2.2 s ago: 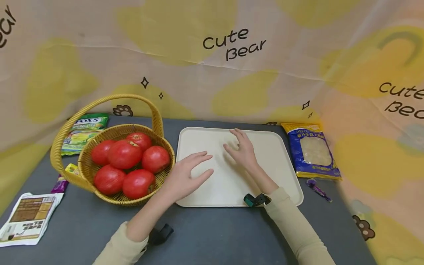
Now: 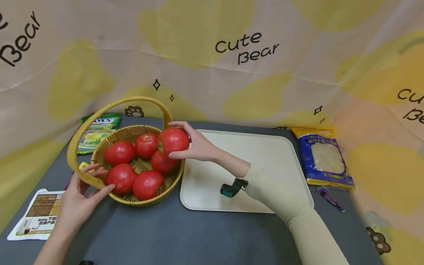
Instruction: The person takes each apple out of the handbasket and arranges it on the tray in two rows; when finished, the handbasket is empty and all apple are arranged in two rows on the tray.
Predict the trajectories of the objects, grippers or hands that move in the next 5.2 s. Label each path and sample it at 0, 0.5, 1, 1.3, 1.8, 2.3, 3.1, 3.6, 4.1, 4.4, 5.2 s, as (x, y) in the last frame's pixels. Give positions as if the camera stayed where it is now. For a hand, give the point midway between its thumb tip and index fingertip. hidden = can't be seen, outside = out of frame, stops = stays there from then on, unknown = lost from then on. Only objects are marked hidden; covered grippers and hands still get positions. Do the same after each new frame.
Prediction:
red apple: (174, 143) (204, 141) stops
red apple: (164, 162) (164, 162) (164, 162) (164, 162) (164, 162) (164, 162) (161, 161) (159, 161) (162, 155) (181, 145) (237, 141)
right hand: (167, 140) (202, 138) (202, 140) (202, 140) (201, 139) (185, 142) (155, 159) (152, 160) (158, 155) (178, 148) (234, 140)

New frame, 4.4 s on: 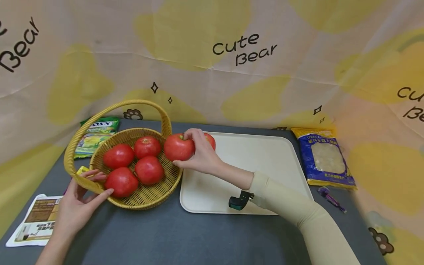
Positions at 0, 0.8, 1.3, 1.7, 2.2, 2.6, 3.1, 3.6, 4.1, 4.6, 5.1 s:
red apple: (179, 148) (236, 143) (237, 147) stops
red apple: (150, 170) (150, 170) (150, 170) (150, 170) (150, 170) (150, 170) (150, 170) (150, 170) (151, 170) (165, 159) (208, 153)
right hand: (177, 151) (233, 141) (233, 146) (234, 145) (235, 145) (224, 138) (162, 159) (145, 169) (147, 171) (161, 159) (204, 151)

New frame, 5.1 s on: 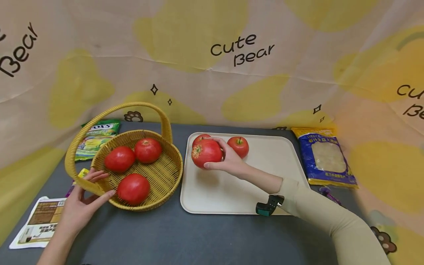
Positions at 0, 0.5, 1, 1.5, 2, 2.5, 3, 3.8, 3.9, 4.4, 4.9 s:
red apple: (207, 154) (256, 153) (272, 148) (268, 149) stops
red apple: (133, 189) (133, 189) (133, 189) (133, 189) (133, 189) (133, 189) (133, 189) (132, 189) (134, 187) (159, 166) (205, 177)
right hand: (203, 151) (254, 149) (268, 145) (264, 146) (260, 144) (211, 146) (148, 173) (128, 191) (130, 189) (154, 166) (198, 176)

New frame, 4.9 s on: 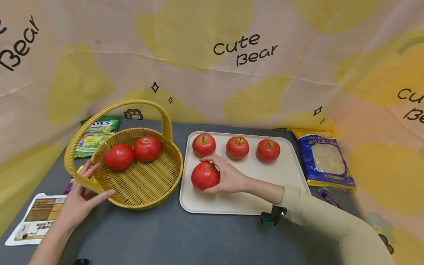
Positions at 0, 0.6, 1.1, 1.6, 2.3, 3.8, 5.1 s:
red apple: (205, 177) (203, 184) stops
red apple: (148, 149) (148, 149) (148, 149) (148, 149) (146, 148) (151, 157) (238, 179)
right hand: (198, 176) (196, 185) (196, 183) (185, 159) (139, 143) (147, 157) (235, 178)

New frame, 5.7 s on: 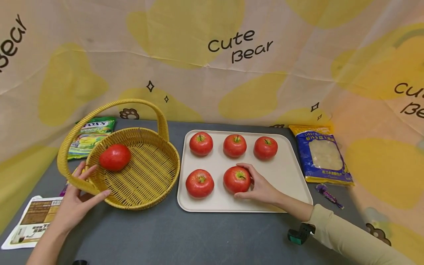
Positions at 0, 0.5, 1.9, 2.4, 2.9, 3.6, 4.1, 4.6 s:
red apple: (115, 158) (115, 158) (115, 158) (115, 158) (133, 156) (216, 157) (267, 170) hidden
right hand: (233, 180) (232, 175) (118, 151) (111, 157) (129, 155) (213, 154) (262, 167) unknown

